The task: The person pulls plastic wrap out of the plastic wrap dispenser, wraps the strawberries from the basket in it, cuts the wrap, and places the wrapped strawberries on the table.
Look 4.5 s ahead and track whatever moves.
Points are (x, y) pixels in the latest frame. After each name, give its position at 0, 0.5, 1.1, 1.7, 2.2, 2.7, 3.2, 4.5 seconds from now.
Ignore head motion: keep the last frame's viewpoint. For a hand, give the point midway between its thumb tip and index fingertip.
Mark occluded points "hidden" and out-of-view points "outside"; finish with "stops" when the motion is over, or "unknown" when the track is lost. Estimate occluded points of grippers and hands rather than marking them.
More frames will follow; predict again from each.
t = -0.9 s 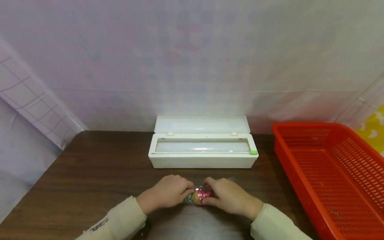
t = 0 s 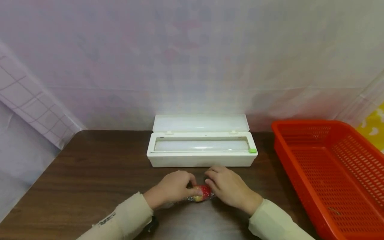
red and yellow strawberry: (202, 193) (202, 195) (201, 198) (201, 182) (198, 176) (200, 175) (200, 174) (193, 176)
clear plastic wrap sheet: (195, 197) (186, 199) (182, 205) (193, 182) (195, 177) (197, 185) (196, 173) (192, 177)
left hand: (197, 190) (200, 191) (198, 187) (194, 174) (194, 170) (191, 165) (194, 178) (188, 174)
right hand: (203, 178) (195, 189) (196, 195) (198, 181) (196, 174) (194, 176) (197, 173) (196, 189)

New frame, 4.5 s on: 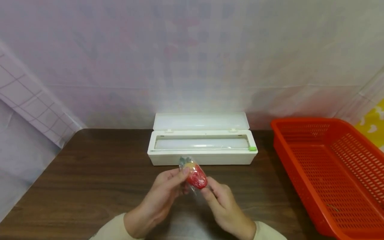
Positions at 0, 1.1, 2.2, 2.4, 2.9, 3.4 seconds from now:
red and yellow strawberry: (194, 173) (201, 189) (201, 190) (201, 191) (188, 189) (134, 181)
clear plastic wrap sheet: (193, 175) (200, 187) (201, 187) (201, 188) (188, 187) (134, 179)
left hand: (190, 172) (198, 182) (198, 184) (198, 185) (181, 182) (132, 175)
right hand: (197, 187) (203, 183) (198, 185) (198, 186) (198, 186) (250, 151)

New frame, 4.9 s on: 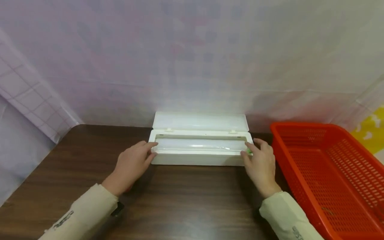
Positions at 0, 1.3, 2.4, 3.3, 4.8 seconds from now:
clear plastic wrap sheet: hidden hidden (204, 145) (203, 150) (201, 157)

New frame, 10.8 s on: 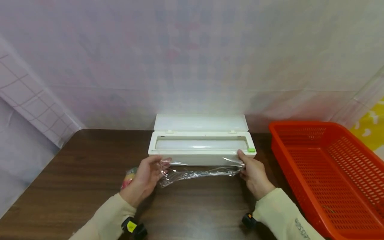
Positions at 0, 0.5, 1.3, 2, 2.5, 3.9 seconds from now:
clear plastic wrap sheet: hidden (200, 168) (200, 173) (200, 180) (203, 181) (204, 184)

